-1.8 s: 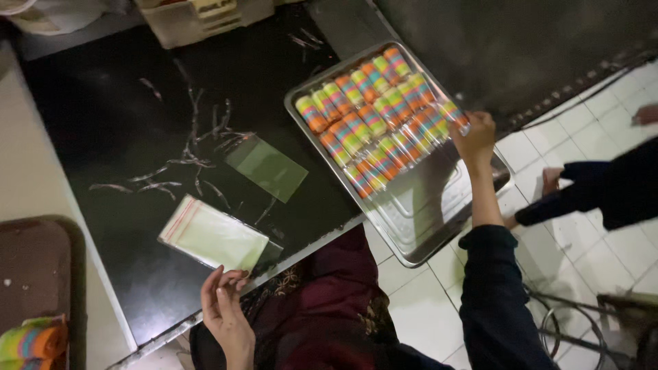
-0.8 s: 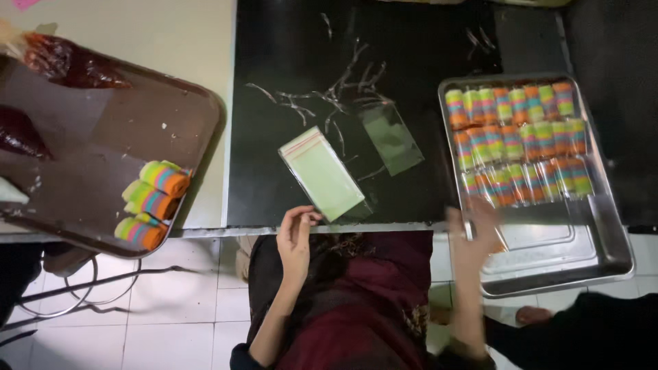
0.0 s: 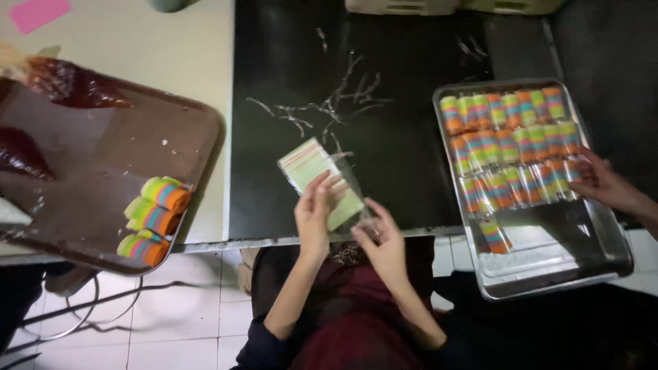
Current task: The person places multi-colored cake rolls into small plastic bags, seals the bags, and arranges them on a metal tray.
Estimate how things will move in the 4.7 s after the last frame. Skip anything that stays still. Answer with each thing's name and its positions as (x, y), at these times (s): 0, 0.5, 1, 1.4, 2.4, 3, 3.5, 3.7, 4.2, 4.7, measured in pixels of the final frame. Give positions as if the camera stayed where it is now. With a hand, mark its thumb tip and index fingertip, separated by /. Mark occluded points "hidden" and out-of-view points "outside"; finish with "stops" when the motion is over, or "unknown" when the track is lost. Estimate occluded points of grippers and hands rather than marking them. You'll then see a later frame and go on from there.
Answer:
rainbow cake roll: (167, 193) (167, 193) (167, 193) (167, 193) (167, 193) (167, 193) (167, 193) (167, 193) (164, 193) (170, 177)
small clear plastic bag: (350, 195) (359, 242) (357, 247) (363, 242) (363, 235) (345, 224) (252, 247) (244, 252) (251, 222) (251, 208)
left hand: (326, 188)/(330, 174) (359, 241)/(366, 236) (352, 236)/(363, 242) (352, 230)/(368, 240) (363, 237)/(375, 228) (339, 240)/(347, 225) (241, 266)/(249, 245) (232, 268)/(238, 249) (231, 214)/(233, 209) (225, 196)/(211, 181)
right hand: (352, 233)/(367, 200) (349, 236)/(348, 208) (381, 165)/(376, 150) (365, 214)/(355, 198) (364, 226)/(357, 219) (343, 195)/(345, 194) (331, 53)/(338, 32) (279, 93)/(264, 80) (158, 201)/(154, 175) (168, 176)/(157, 161)

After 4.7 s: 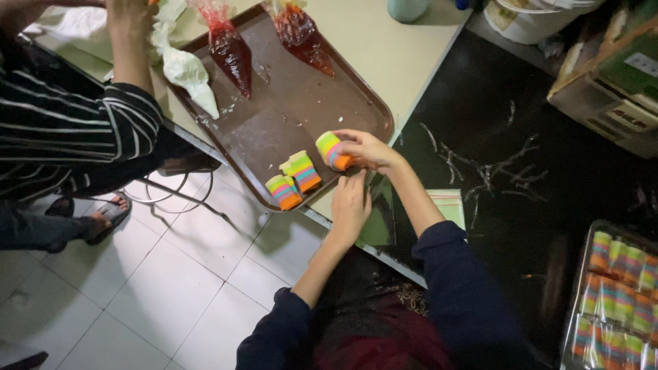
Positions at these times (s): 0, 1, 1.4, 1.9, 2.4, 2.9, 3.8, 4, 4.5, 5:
rainbow cake roll: (335, 151) (455, 213) (455, 231) (454, 232) (454, 232) (454, 230) (459, 227) (457, 227) (454, 226) (440, 229)
left hand: (366, 192)/(365, 174) (423, 235)/(431, 227) (444, 245)/(450, 220) (444, 252)/(448, 238) (451, 242)/(453, 238) (453, 241)/(454, 237) (453, 237)/(458, 226) (449, 240)/(455, 221) (452, 229)/(453, 210) (429, 238)/(419, 223)
right hand: (338, 150)/(332, 132) (452, 224)/(456, 197) (446, 247)/(452, 219) (447, 254)/(449, 239) (453, 249)/(450, 237) (454, 243)/(452, 231) (457, 240)/(458, 223) (458, 237)/(458, 219) (445, 235)/(451, 213) (434, 236)/(443, 213)

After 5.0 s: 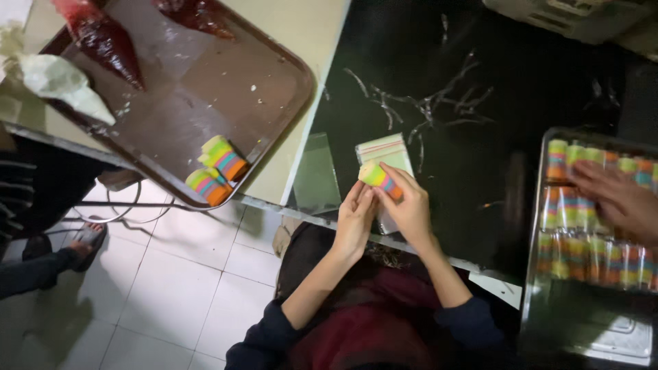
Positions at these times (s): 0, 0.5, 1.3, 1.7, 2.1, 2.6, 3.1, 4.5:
rainbow cake roll: (381, 181) (318, 194) (309, 192) (309, 196) (313, 198) (314, 199) stops
left hand: (371, 193)/(363, 178) (318, 203)/(304, 184) (310, 213)/(303, 192) (300, 210)/(301, 211) (300, 208)/(301, 205) (308, 208)/(305, 203) (320, 214)/(310, 192) (313, 211)/(318, 210)
right hand: (375, 190)/(378, 164) (321, 207)/(314, 182) (316, 204)/(305, 190) (312, 213)/(302, 191) (314, 206)/(303, 189) (316, 209)/(307, 196) (321, 206)/(311, 195) (322, 214)/(312, 192)

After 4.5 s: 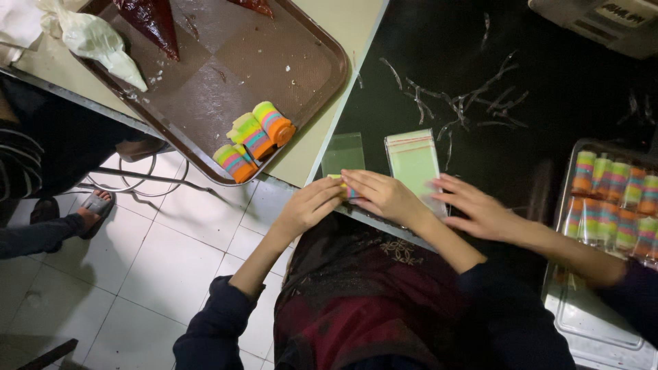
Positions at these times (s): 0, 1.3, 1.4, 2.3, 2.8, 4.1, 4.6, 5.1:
rainbow cake roll: (347, 187) (349, 172) (348, 169) (343, 161) (345, 158) (347, 135) (383, 195) (476, 219)
small clear plastic bag: (344, 160) (344, 153) (343, 153) (345, 151) (345, 152) (347, 135) (383, 195) (476, 219)
left hand: (341, 197)/(345, 196) (340, 181)/(347, 169) (342, 178)/(345, 167) (339, 174)/(339, 150) (337, 170)/(335, 151) (306, 139)/(307, 127) (382, 178)/(395, 181) (447, 188)/(478, 193)
right hand: (347, 201)/(340, 178) (350, 164)/(343, 160) (354, 161)/(347, 150) (348, 170)/(347, 149) (350, 168)/(348, 149) (344, 146)/(341, 124) (402, 200)/(384, 201) (474, 247)/(500, 226)

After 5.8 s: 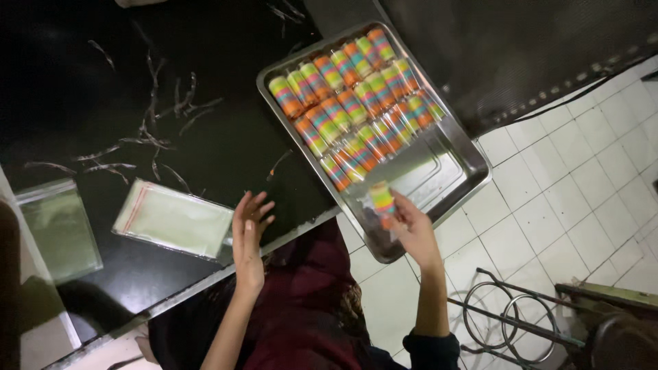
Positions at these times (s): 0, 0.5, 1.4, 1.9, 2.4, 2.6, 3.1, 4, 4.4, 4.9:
rainbow cake roll: (383, 205) (363, 210) stops
small clear plastic bag: (383, 205) (363, 210) stops
small clear plastic bag: hidden hidden hidden hidden hidden hidden hidden (191, 219) (245, 224) (261, 218)
left hand: (247, 221)/(247, 192) (235, 225)/(236, 220) (217, 236)/(229, 235) (222, 228)/(221, 218) (225, 219)/(221, 222) (220, 220)/(222, 222) (207, 239)/(216, 221) (202, 244)/(194, 225) (210, 243)/(202, 226) (219, 252)/(225, 208)
right hand: (381, 216)/(387, 189) (402, 212)/(396, 197) (389, 220)/(383, 209) (383, 210)/(379, 196) (384, 202)/(372, 178) (390, 207)/(382, 190) (236, 241)/(230, 236) (233, 218)/(232, 218) (273, 212)/(267, 215) (314, 219)/(308, 227)

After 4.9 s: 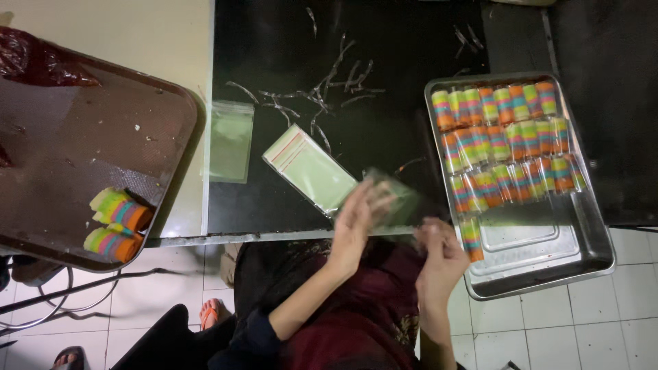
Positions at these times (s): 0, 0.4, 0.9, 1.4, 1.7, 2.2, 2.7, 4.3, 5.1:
small clear plastic bag: (396, 203) (374, 213) (368, 222) (364, 217) (364, 217) (364, 222) (348, 210) (286, 203) (285, 200)
left hand: (366, 213)/(374, 181) (366, 212)/(369, 202) (378, 247)/(375, 237) (359, 220)/(365, 211) (357, 222)/(364, 216) (359, 231)/(367, 225) (334, 221)/(342, 213) (272, 206)/(277, 197) (271, 186)/(268, 168)
right hand: (434, 226)/(425, 230) (398, 232)/(401, 228) (366, 224)/(359, 213) (369, 212)/(363, 208) (364, 222)/(362, 214) (368, 219)/(370, 219) (406, 179)/(405, 177) (366, 44)/(377, 40) (303, 190)/(295, 174)

